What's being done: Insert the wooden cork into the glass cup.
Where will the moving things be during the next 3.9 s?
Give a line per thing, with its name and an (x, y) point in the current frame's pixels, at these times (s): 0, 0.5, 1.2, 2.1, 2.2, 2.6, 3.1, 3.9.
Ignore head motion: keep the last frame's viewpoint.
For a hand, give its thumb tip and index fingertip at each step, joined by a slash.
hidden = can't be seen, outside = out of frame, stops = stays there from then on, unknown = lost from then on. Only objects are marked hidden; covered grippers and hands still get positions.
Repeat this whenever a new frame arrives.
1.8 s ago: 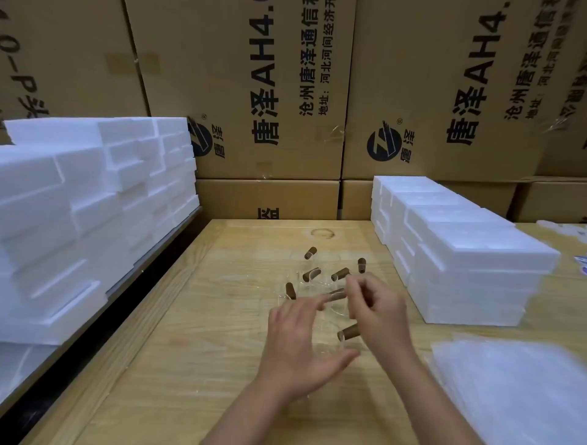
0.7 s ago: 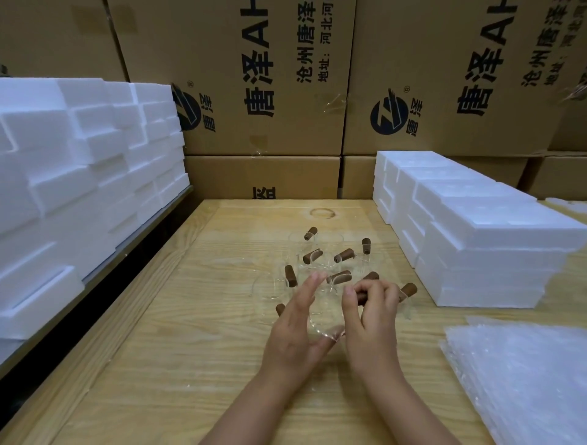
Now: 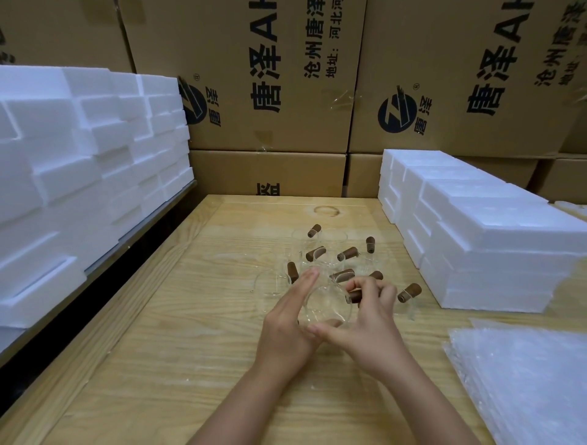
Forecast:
glass cup with wooden handle: (327, 306) (323, 305) (332, 309) (316, 288) (319, 289) (325, 298) (333, 302) (314, 299)
left hand: (340, 322)/(314, 266) (339, 323)/(313, 263) (340, 319)/(327, 276) (336, 307)/(308, 255) (338, 309)/(311, 254) (338, 313)/(320, 262) (339, 314)/(328, 269) (335, 317)/(310, 265)
right hand: (306, 330)/(341, 289) (336, 303)/(338, 292) (315, 305)/(347, 295) (354, 281)/(351, 265) (360, 277)/(357, 267) (364, 273)/(351, 283) (308, 307)/(340, 278) (325, 314)/(326, 283)

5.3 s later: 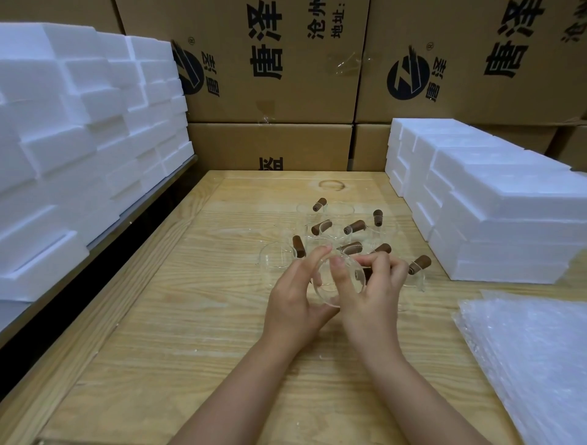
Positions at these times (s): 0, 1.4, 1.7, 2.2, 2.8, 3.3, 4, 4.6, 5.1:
glass cup with wooden handle: (338, 278) (336, 261) (335, 260) (330, 253) (337, 242) (338, 247) (341, 241) stops
left hand: (346, 289)/(328, 244) (355, 296)/(299, 223) (338, 266)/(312, 233) (328, 265)/(302, 232) (329, 262)/(310, 229) (337, 268)/(316, 227) (335, 263)/(318, 230) (348, 266)/(326, 231) (337, 264)/(332, 244)
right hand: (334, 262)/(349, 260) (376, 249)/(370, 253) (374, 253)/(370, 248) (338, 267)/(368, 246) (361, 256)/(343, 249) (342, 266)/(357, 249) (366, 251)/(341, 241) (351, 260)/(361, 236) (366, 250)/(344, 242)

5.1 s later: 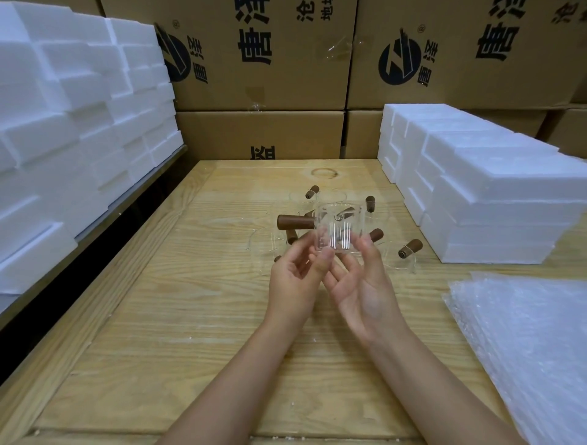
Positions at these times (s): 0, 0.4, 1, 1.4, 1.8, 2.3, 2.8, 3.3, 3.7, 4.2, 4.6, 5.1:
glass cup with wooden handle: (337, 227) (342, 230) (329, 237) (325, 241) (314, 243) (332, 258) (328, 248) (330, 246) (325, 244) (321, 240) (327, 244) (332, 239)
left hand: (329, 249)/(324, 230) (340, 256)/(327, 236) (329, 245)/(324, 237) (332, 251)/(307, 235) (337, 248)/(294, 230) (358, 275)/(324, 226) (349, 257)/(312, 227) (352, 259)/(315, 230) (340, 248)/(312, 225) (320, 230)/(336, 243) (337, 247)/(317, 238) (343, 251)/(315, 226)
right hand: (358, 234)/(335, 227) (336, 238)/(357, 218) (350, 235)/(331, 228) (342, 238)/(339, 213) (357, 250)/(349, 220) (351, 278)/(361, 285) (365, 227)/(363, 250) (383, 228)/(370, 249) (378, 222)/(359, 242) (341, 236)/(326, 217) (348, 234)/(354, 229) (370, 229)/(367, 233)

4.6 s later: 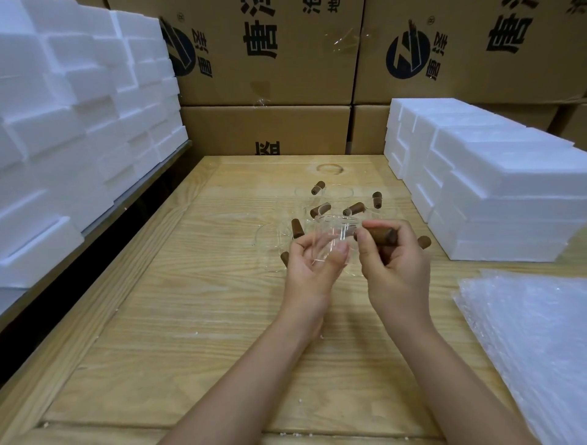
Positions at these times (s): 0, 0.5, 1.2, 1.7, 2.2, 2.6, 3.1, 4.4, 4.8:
glass cup with wooden handle: (336, 240) (340, 236) (346, 245) (343, 249) (342, 246) (332, 253) (344, 258) (343, 270) (343, 275)
left hand: (346, 243)/(325, 234) (352, 247)/(323, 222) (349, 271)/(331, 213) (341, 267)/(328, 218) (348, 270)/(325, 218) (343, 277)/(315, 224) (357, 282)/(334, 224) (355, 291)/(339, 238) (356, 294)/(337, 228)
right hand: (357, 230)/(364, 225) (379, 225)/(376, 229) (383, 235)/(378, 240) (383, 238)/(378, 240) (388, 233)/(379, 239) (380, 240)/(369, 247) (383, 248)/(379, 254) (370, 249)/(366, 264) unknown

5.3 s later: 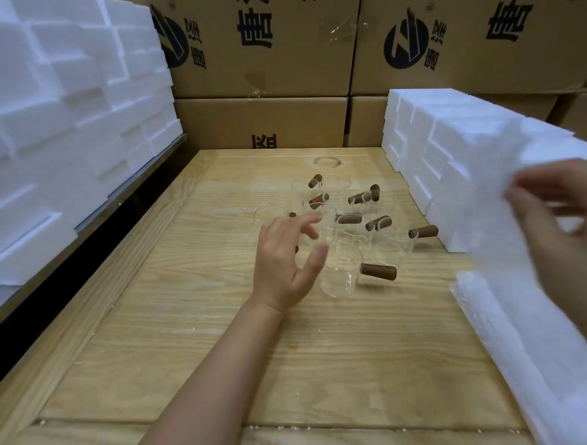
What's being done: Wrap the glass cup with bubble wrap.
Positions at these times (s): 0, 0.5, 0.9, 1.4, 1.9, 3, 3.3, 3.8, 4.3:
glass cup with wooden handle: (340, 269) (340, 269) (340, 269) (339, 268) (355, 268) (339, 197) (355, 192) (375, 196) (352, 218)
bubble wrap bag: (400, 260) (303, 207) (312, 211) (307, 201) (312, 199) (335, 202) (349, 207) (356, 239) (339, 260)
left hand: (324, 231)/(320, 219) (304, 212)/(302, 223) (308, 219)/(281, 197) (277, 174)/(260, 144) (292, 156)/(289, 155) (333, 152)/(335, 154) (270, 160)/(263, 137) (313, 212)/(299, 176) (336, 215)/(332, 203)

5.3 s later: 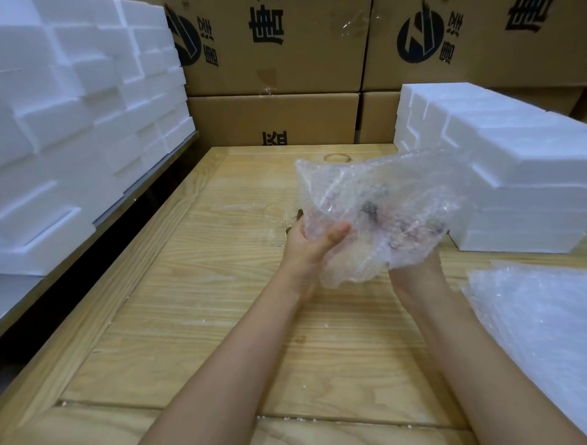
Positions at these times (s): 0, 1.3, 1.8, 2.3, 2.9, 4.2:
glass cup with wooden handle: (344, 225) (309, 212) (336, 206) (338, 235) (348, 260) (334, 238)
bubble wrap bag: (376, 213) (341, 180) (364, 180) (364, 211) (353, 251) (333, 227)
left hand: (362, 225)/(338, 207) (328, 203)/(335, 193) (328, 197)/(327, 196) (331, 220)/(333, 216) (341, 247)/(355, 222) (336, 246)/(336, 221)
right hand: (385, 247)/(397, 222) (420, 164)/(426, 155) (369, 186)/(368, 187) (394, 190)/(390, 192) (336, 240)/(333, 220) (339, 243)/(331, 194)

